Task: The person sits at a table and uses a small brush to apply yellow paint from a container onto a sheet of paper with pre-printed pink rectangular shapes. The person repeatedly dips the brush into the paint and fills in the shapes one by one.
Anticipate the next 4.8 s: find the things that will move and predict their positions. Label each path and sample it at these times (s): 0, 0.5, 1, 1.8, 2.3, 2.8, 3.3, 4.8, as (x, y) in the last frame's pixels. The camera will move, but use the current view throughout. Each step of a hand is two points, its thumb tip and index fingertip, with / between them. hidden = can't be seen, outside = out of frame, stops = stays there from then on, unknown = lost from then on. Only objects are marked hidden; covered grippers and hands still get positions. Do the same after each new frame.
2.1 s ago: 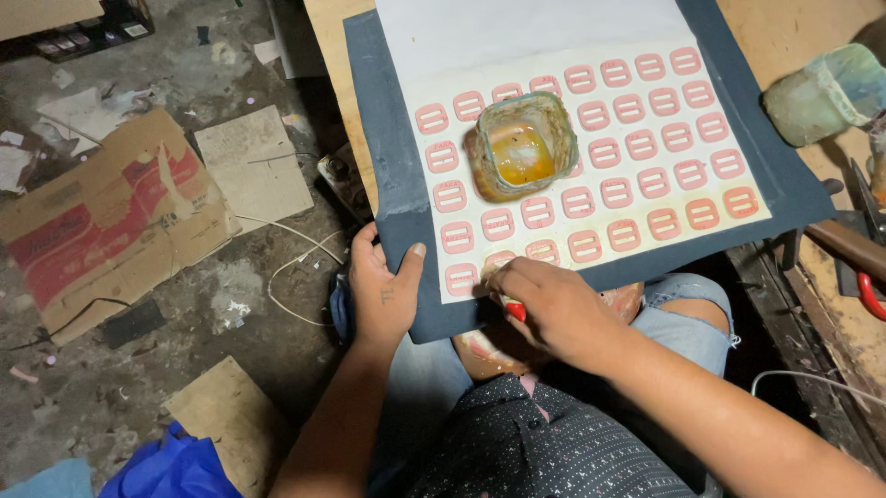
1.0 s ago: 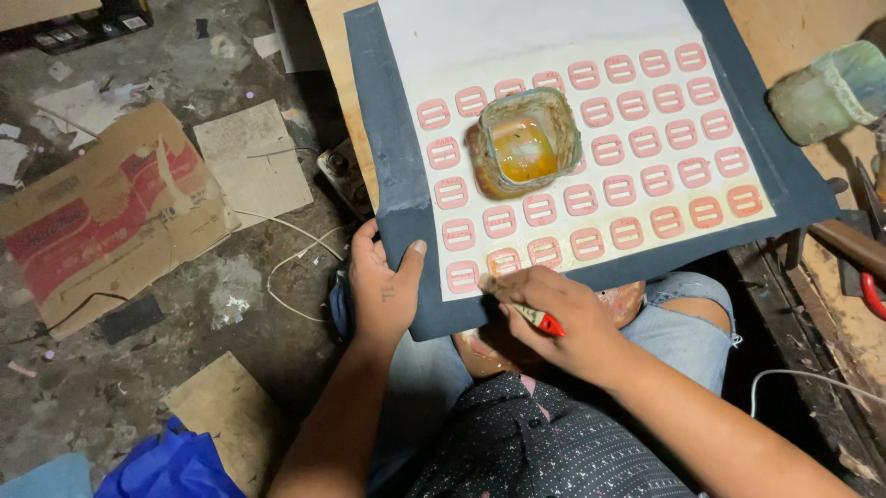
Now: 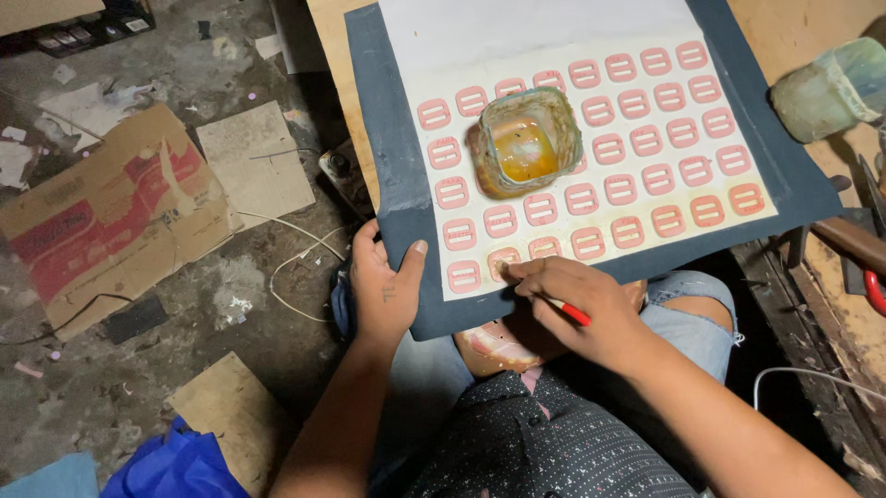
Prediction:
small paintbrush with red-tipped wooden handle: (551, 297) (558, 293) (560, 303) (569, 280) (572, 246) (558, 250) (564, 247) (577, 239)
right hand: (533, 306)/(525, 294) (532, 297)/(537, 281) (537, 304)/(541, 289) (543, 277)/(540, 284) (543, 248)/(545, 262) (532, 252)/(542, 252) (534, 252)/(539, 256) (551, 247)/(550, 250)

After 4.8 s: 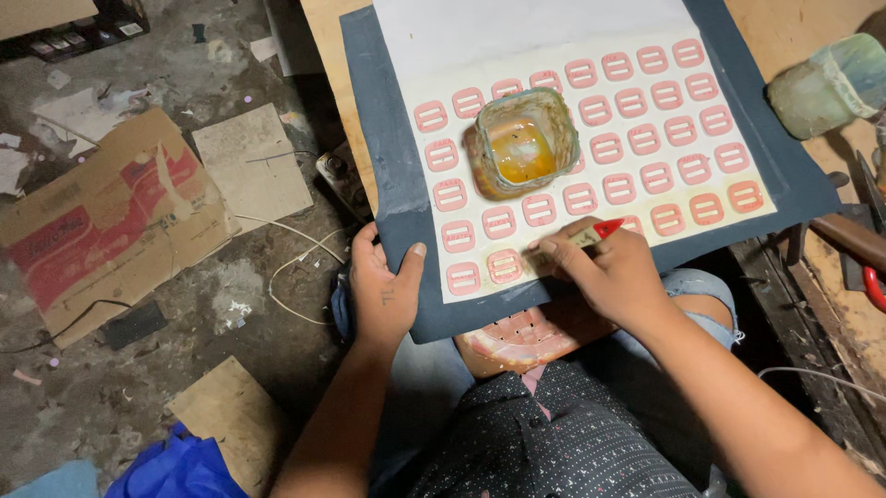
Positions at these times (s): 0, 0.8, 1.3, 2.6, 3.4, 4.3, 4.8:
small paintbrush with red-tipped wooden handle: (576, 239) (563, 226) (555, 233) (548, 109) (512, 273) (558, 120) (557, 175)
left hand: (418, 246)/(387, 220) (414, 244)/(386, 215) (430, 289)/(419, 273) (417, 283)/(432, 273) (447, 289)/(455, 282) (447, 290)/(457, 270) (449, 290)/(457, 270)
right hand: (550, 248)/(549, 251) (541, 236)/(539, 232) (532, 241)/(528, 244) (529, 111)/(529, 92) (502, 288)/(497, 270) (537, 128)/(555, 112) (534, 191)/(534, 189)

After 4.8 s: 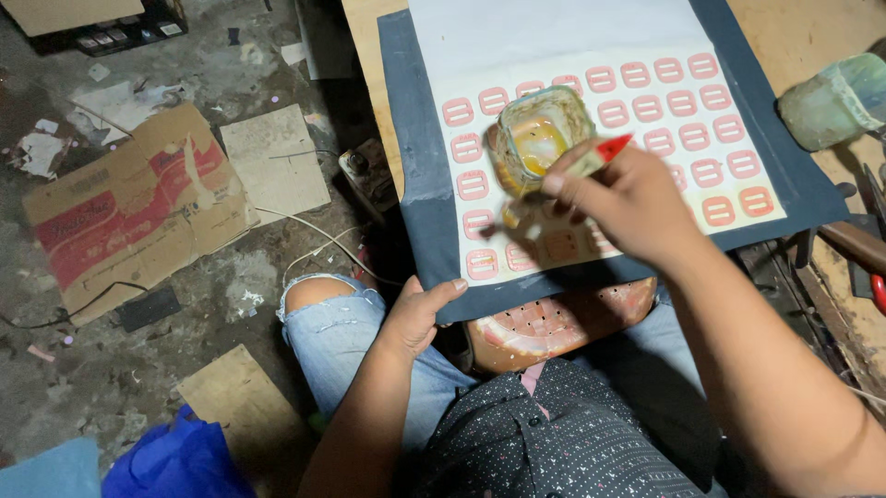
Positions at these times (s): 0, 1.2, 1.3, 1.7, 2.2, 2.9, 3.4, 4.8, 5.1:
small paintbrush with red-tipped wooden handle: (574, 172) (479, 216) (472, 235) (527, 258) (551, 300) (483, 267) (503, 241) (554, 252) (531, 256)
left hand: (462, 283)/(470, 266) (453, 271)/(465, 266) (448, 257)/(462, 262) (447, 264)/(465, 268) stops
right hand: (552, 186)/(551, 185) (470, 236)/(469, 221) (469, 255)/(466, 237) (525, 279)/(514, 262) (541, 315)/(532, 298) (478, 287)/(477, 268) (495, 253)/(500, 238) (534, 261)/(538, 252) (512, 268)/(514, 263)

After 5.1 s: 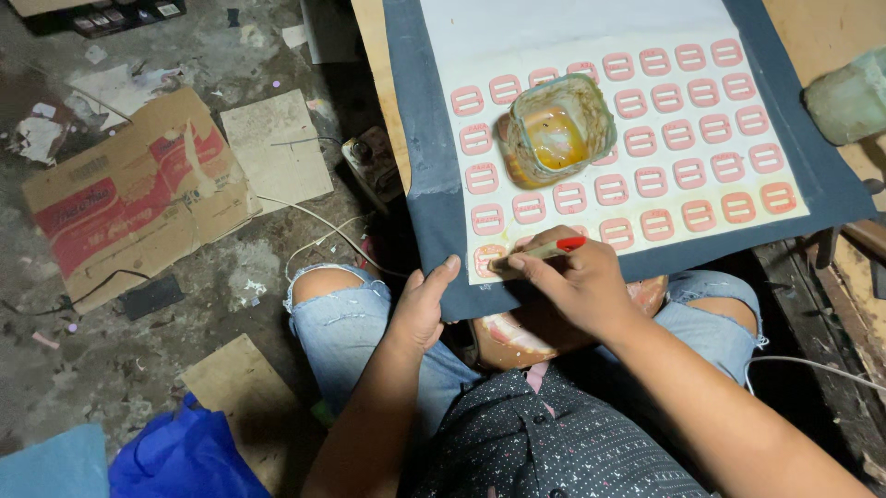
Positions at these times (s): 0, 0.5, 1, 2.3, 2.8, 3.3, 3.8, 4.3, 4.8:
small paintbrush with red-tipped wooden handle: (540, 252) (541, 260) (548, 250) (546, 238) (518, 222) (563, 194) (540, 212) (514, 268) (481, 200)
left hand: (451, 260)/(469, 260) (451, 260)/(469, 259) (451, 261)/(469, 261) (440, 254)/(436, 237) (434, 254)/(435, 237) (430, 250)/(428, 236) (435, 251)/(430, 236) stops
right hand: (520, 263)/(523, 258) (514, 269)/(513, 262) (527, 249)/(525, 245) (526, 242)/(521, 250) (495, 235)/(504, 240) (538, 204)/(551, 204) (521, 213)/(527, 213) (510, 279)/(496, 252) (461, 210)/(483, 210)

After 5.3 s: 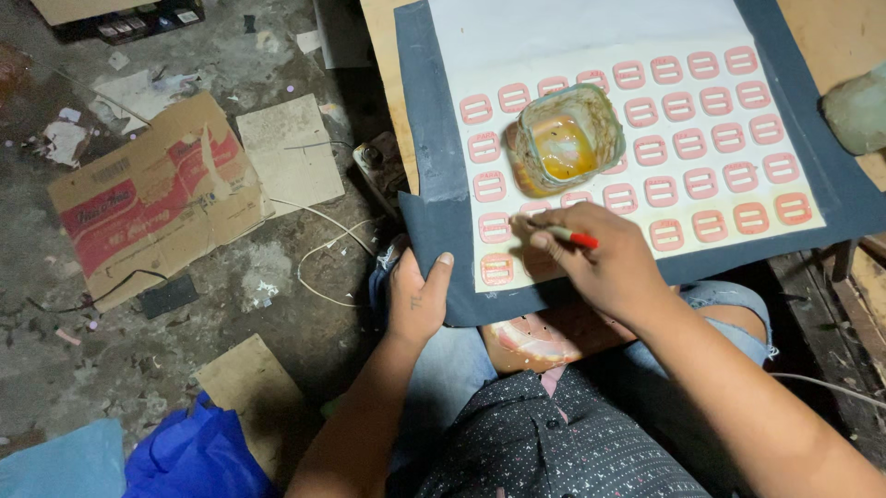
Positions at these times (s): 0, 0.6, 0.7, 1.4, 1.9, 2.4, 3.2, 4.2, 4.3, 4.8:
small paintbrush with red-tipped wooden handle: (554, 231) (535, 276) (524, 272) (556, 303) (558, 286) (560, 309) (665, 158) (620, 192) (591, 221) (573, 220)
left hand: (445, 256)/(442, 241) (445, 256)/(443, 239) (446, 256)/(442, 239) (445, 257)/(442, 239) (445, 256)/(441, 240) (445, 256)/(443, 239) (458, 249)/(385, 215) (511, 168)/(471, 85) (463, 174)/(418, 114) (403, 231)/(397, 230)
right hand: (540, 243)/(543, 224) (526, 290)/(513, 273) (516, 286)/(504, 267) (542, 310)/(541, 291) (546, 291)/(538, 273) (545, 314)/(533, 296) (648, 173)/(658, 152) (615, 186)/(605, 190) (580, 229)/(578, 222) (569, 236)/(564, 219)

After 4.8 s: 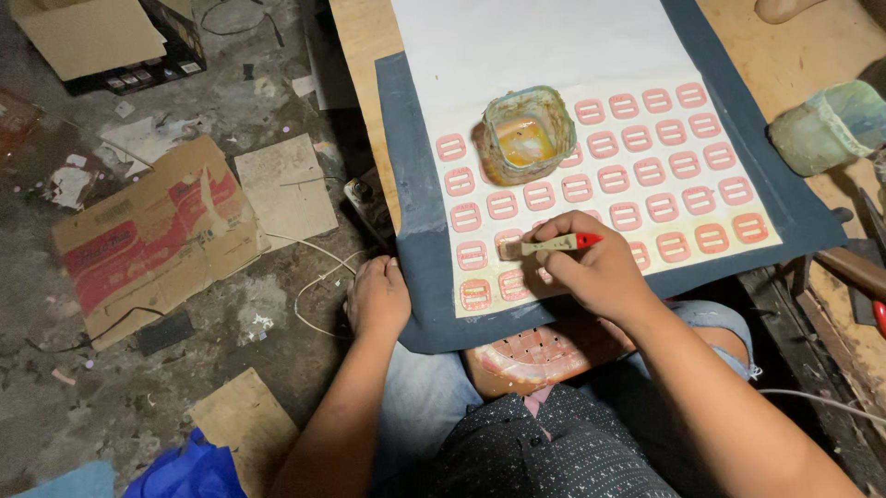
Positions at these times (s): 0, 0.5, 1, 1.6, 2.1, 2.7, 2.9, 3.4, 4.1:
small paintbrush with red-tipped wooden handle: (550, 245) (536, 207) (535, 237) (554, 226) (552, 238) (565, 253) (569, 258) (549, 270) (555, 258)
right hand: (547, 260)/(541, 244) (529, 216)/(534, 210) (523, 253)/(526, 242) (541, 236)/(544, 228) (541, 245)/(538, 238) (565, 266)/(556, 256) (564, 271)/(557, 261) (540, 280)/(536, 272) (548, 268)/(540, 262)

